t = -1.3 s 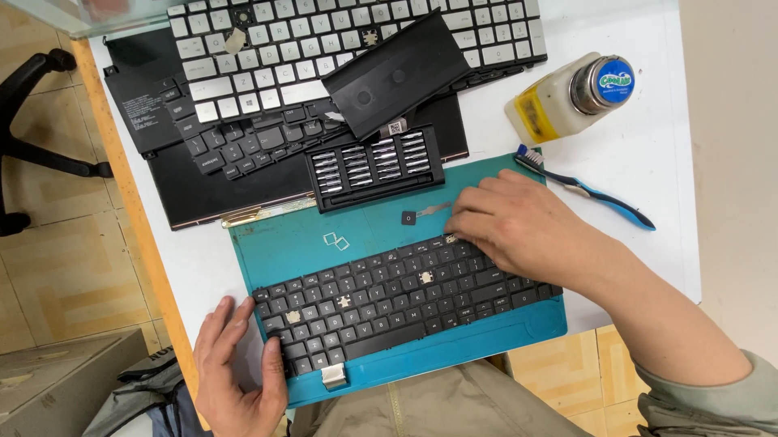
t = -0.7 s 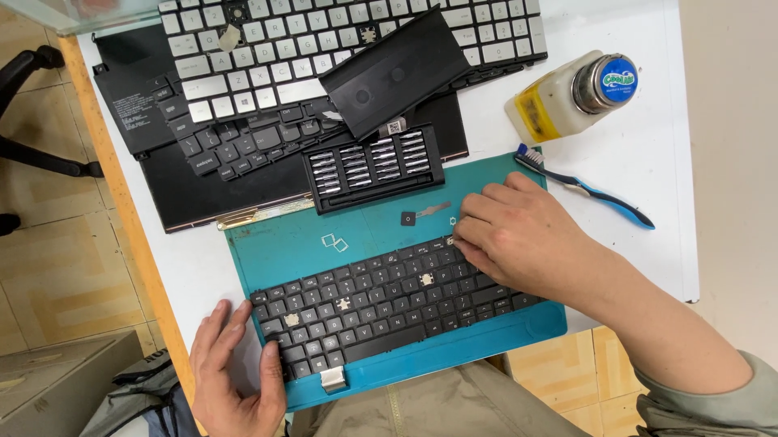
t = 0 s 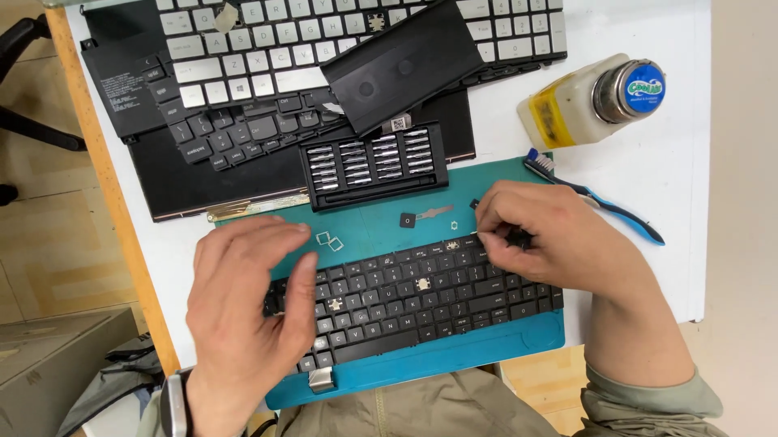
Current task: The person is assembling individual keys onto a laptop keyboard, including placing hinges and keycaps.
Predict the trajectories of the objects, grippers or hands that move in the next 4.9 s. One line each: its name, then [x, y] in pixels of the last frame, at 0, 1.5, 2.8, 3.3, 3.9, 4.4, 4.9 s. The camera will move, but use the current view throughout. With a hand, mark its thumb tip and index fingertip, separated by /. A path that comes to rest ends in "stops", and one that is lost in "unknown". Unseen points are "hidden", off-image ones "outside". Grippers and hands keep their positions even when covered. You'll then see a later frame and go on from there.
blue and white toothbrush: [593, 198] [593, 198] [549, 255] [541, 266] [554, 261] [566, 261] [553, 259]
white square key hinge frame: [475, 234] [464, 214] stops
left hand: [308, 254]/[308, 239] [294, 252]/[333, 259] [295, 339]/[270, 308] stops
right hand: [488, 235]/[493, 238] [543, 201]/[542, 196] [610, 261]/[561, 257] [593, 265]/[551, 264] [609, 265]/[564, 265] [612, 260]/[577, 269] [614, 271]/[563, 261]

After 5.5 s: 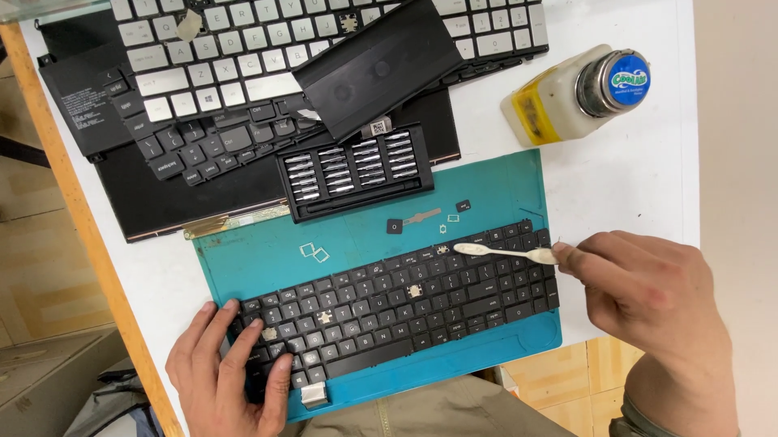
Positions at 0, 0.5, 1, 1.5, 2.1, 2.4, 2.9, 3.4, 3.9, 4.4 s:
blue and white toothbrush: [550, 256] [533, 263] [529, 261] [532, 258] [544, 258] [552, 256] [538, 259] [544, 260] [562, 255] [542, 258]
right hand: [608, 252]/[567, 265] [591, 264]/[544, 263] [587, 260]/[541, 259] [591, 257]/[544, 256] [613, 263]/[554, 258] [625, 262]/[562, 257] [598, 259]/[551, 261] [595, 253]/[556, 265] [624, 256]/[577, 265] [596, 257]/[552, 260]

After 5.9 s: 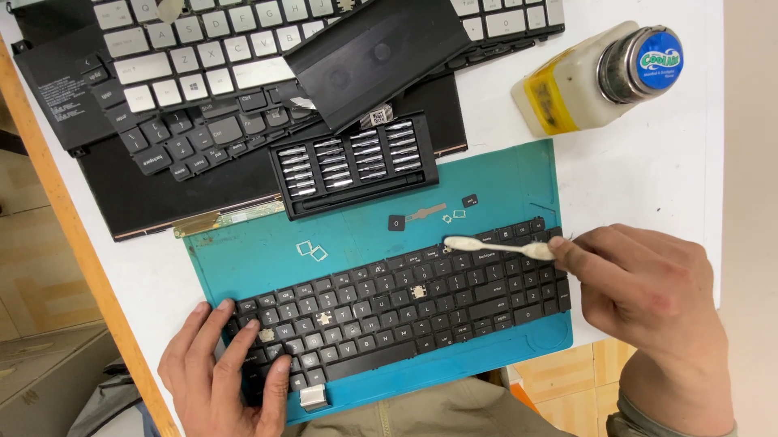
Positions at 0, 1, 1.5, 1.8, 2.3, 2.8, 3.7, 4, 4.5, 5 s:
blue and white toothbrush: [547, 251] [547, 272] [645, 233] [690, 361] [690, 361] [690, 361] [690, 361] [690, 361] [583, 372] outside
small black rectangular keycap: [469, 200] [469, 200] [469, 200] [469, 200] [475, 207] [470, 330] [404, 350] [398, 335] [395, 295] [397, 288]
left hand: [283, 355]/[252, 322] [285, 358]/[254, 323] [285, 362]/[251, 324] [285, 362]/[251, 321] [283, 357]/[249, 321] [355, 418]/[356, 353] [404, 359]/[413, 329] [397, 354]/[406, 330] [393, 309]/[402, 287] [395, 302]/[406, 283]
right hand: [609, 247]/[559, 254] [606, 264]/[553, 262] [636, 204]/[636, 200] [561, 216]/[558, 215] [478, 211]/[485, 206] [476, 339]/[476, 349] [432, 415]/[414, 385] [587, 240]/[600, 207] [576, 296]/[564, 280] [553, 320]/[533, 303]

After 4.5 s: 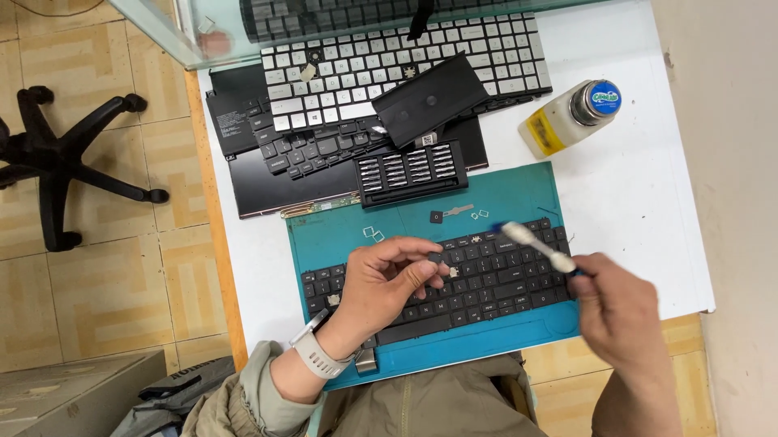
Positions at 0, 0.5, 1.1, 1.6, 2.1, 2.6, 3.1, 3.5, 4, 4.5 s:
blue and white toothbrush: [566, 265] [535, 280] [545, 278] [540, 275] [525, 278] [523, 281] [534, 278] [595, 221] [521, 275] [530, 274]
right hand: [579, 279]/[569, 269] [558, 286]/[542, 274] [567, 283]/[549, 274] [569, 279]/[548, 271] [551, 282]/[530, 272] [544, 286]/[525, 275] [554, 284]/[536, 275] [616, 229]/[605, 223] [540, 278]/[525, 266] [551, 275]/[534, 265]

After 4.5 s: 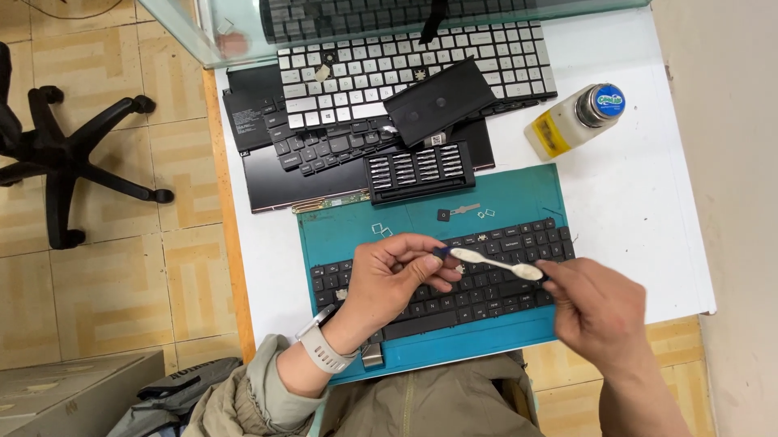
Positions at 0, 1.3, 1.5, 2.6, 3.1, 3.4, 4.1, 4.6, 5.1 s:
blue and white toothbrush: [535, 273] [587, 200] stops
small black rectangular keycap: [439, 252] [504, 205] [514, 197] hidden hidden hidden [506, 194] [506, 194] hidden
white square key hinge frame: [490, 212] [490, 212] [490, 212] hidden [485, 228] [490, 228] [476, 240] stops
left hand: [440, 260]/[446, 251] [350, 232]/[337, 275] [359, 227]/[348, 268] [355, 236]/[341, 271] [387, 227]/[370, 265] [386, 233]/[389, 238] [388, 236]/[374, 218] [389, 237]/[384, 225] [401, 240]/[402, 236]
right hand: [555, 275]/[538, 266] [479, 211]/[490, 208] [518, 205]/[528, 203] [493, 214]/[498, 213] [489, 221]/[493, 224] [491, 222]/[494, 223] [481, 238]/[484, 242] [484, 237]/[487, 242] [489, 244]/[482, 236]

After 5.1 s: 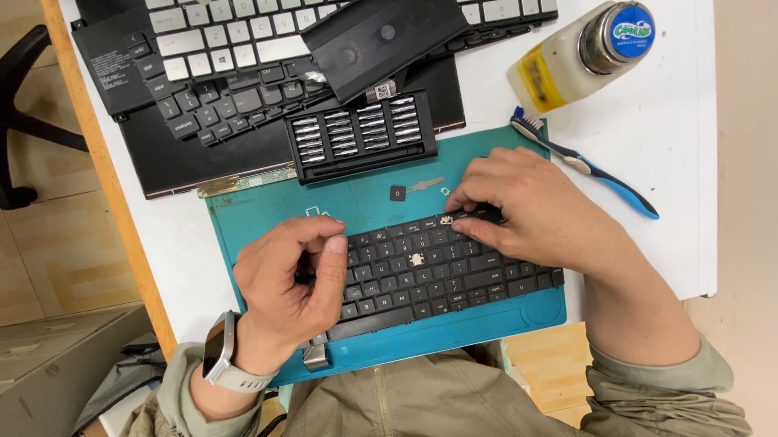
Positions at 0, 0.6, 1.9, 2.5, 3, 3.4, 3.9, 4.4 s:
left hand: [334, 238]/[338, 230] [367, 251]/[377, 239] [419, 262]/[438, 219] [408, 268]/[425, 223] [322, 255]/[359, 223] [284, 242]/[318, 228] [284, 230]/[315, 222] [275, 218]/[311, 216]
right hand: [457, 226]/[450, 214] [450, 219]/[449, 216] [455, 216]/[461, 224] [455, 214]/[471, 217] [465, 210]/[472, 213] [449, 192]/[437, 183] [453, 189]/[454, 192] [491, 172]/[484, 140]

